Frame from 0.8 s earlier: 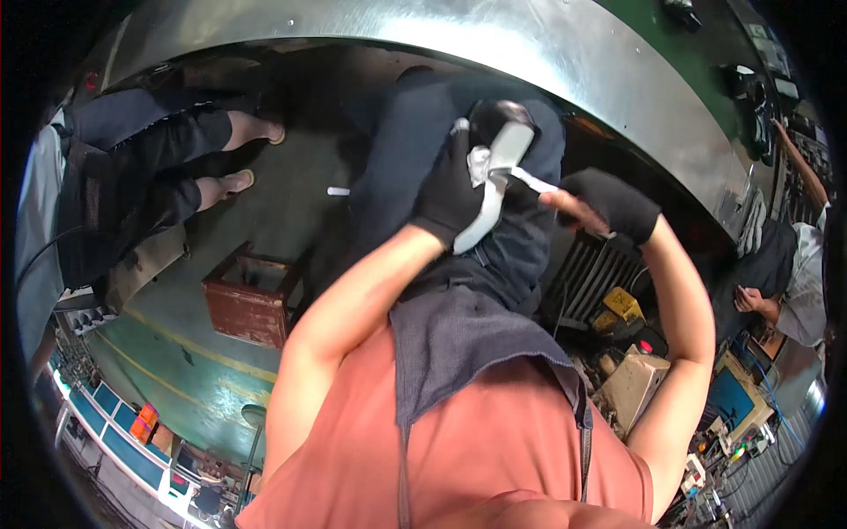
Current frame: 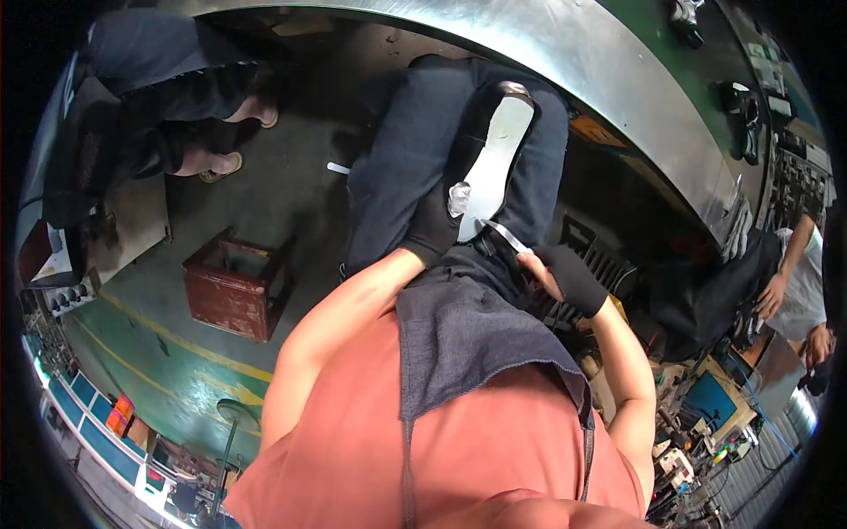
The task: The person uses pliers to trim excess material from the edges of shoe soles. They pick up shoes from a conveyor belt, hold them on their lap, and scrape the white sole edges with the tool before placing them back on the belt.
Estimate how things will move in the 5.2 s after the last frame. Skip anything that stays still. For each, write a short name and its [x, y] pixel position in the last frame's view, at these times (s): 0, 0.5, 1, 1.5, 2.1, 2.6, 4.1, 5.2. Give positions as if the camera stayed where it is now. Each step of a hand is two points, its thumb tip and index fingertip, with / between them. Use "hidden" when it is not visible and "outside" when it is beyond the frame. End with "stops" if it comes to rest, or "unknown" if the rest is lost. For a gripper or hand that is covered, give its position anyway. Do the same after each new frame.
black shoe with white sole: [492, 159] [490, 161] [467, 160] [500, 154] [489, 149] [476, 144] [488, 145] [485, 153]
metal pliers: [508, 238] [461, 256] [537, 225] [509, 210] [520, 194] [512, 207] hidden [528, 160]
left hand: [464, 193]/[461, 184] [473, 243]/[455, 182] [493, 158]/[466, 92] [487, 209]/[463, 152] [476, 171]/[461, 125] [458, 131]/[467, 141] [475, 165]/[496, 126] [501, 190]/[493, 129]
right hand: [521, 257]/[531, 264] [486, 259]/[505, 243] [535, 258]/[534, 272] [525, 229]/[539, 232] [538, 214]/[549, 215] [521, 228]/[532, 229] [474, 256]/[501, 238] [541, 188]/[547, 199]

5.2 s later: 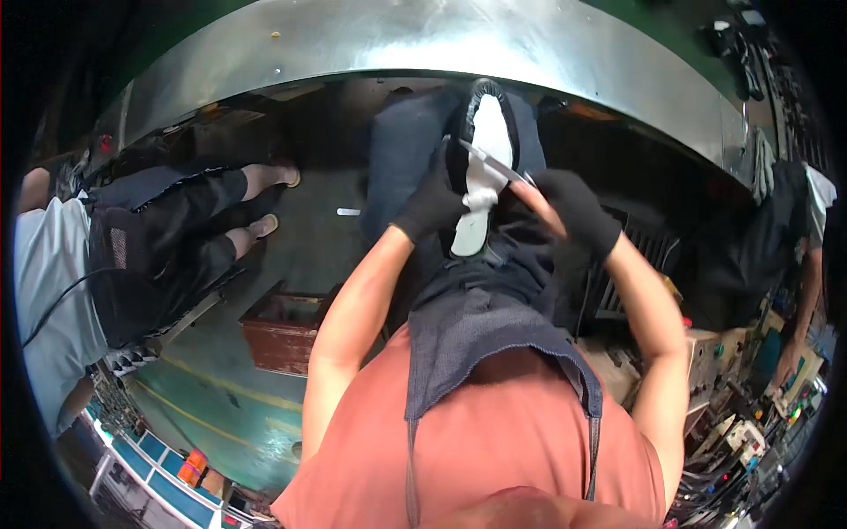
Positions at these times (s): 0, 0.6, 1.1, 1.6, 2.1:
black shoe with white sole: [483, 165] [495, 65] outside stops
metal pliers: [499, 168] [530, 198] [532, 196] [520, 187] [525, 181]
left hand: [491, 202]/[469, 145] [545, 51]/[538, 26] [457, 136]/[466, 127] [435, 136]/[454, 129] [467, 142]/[479, 135]
right hand: [518, 191]/[531, 199] [537, 209]/[519, 202] [541, 210]/[513, 230] [529, 200]/[504, 202] [530, 189]/[510, 197]

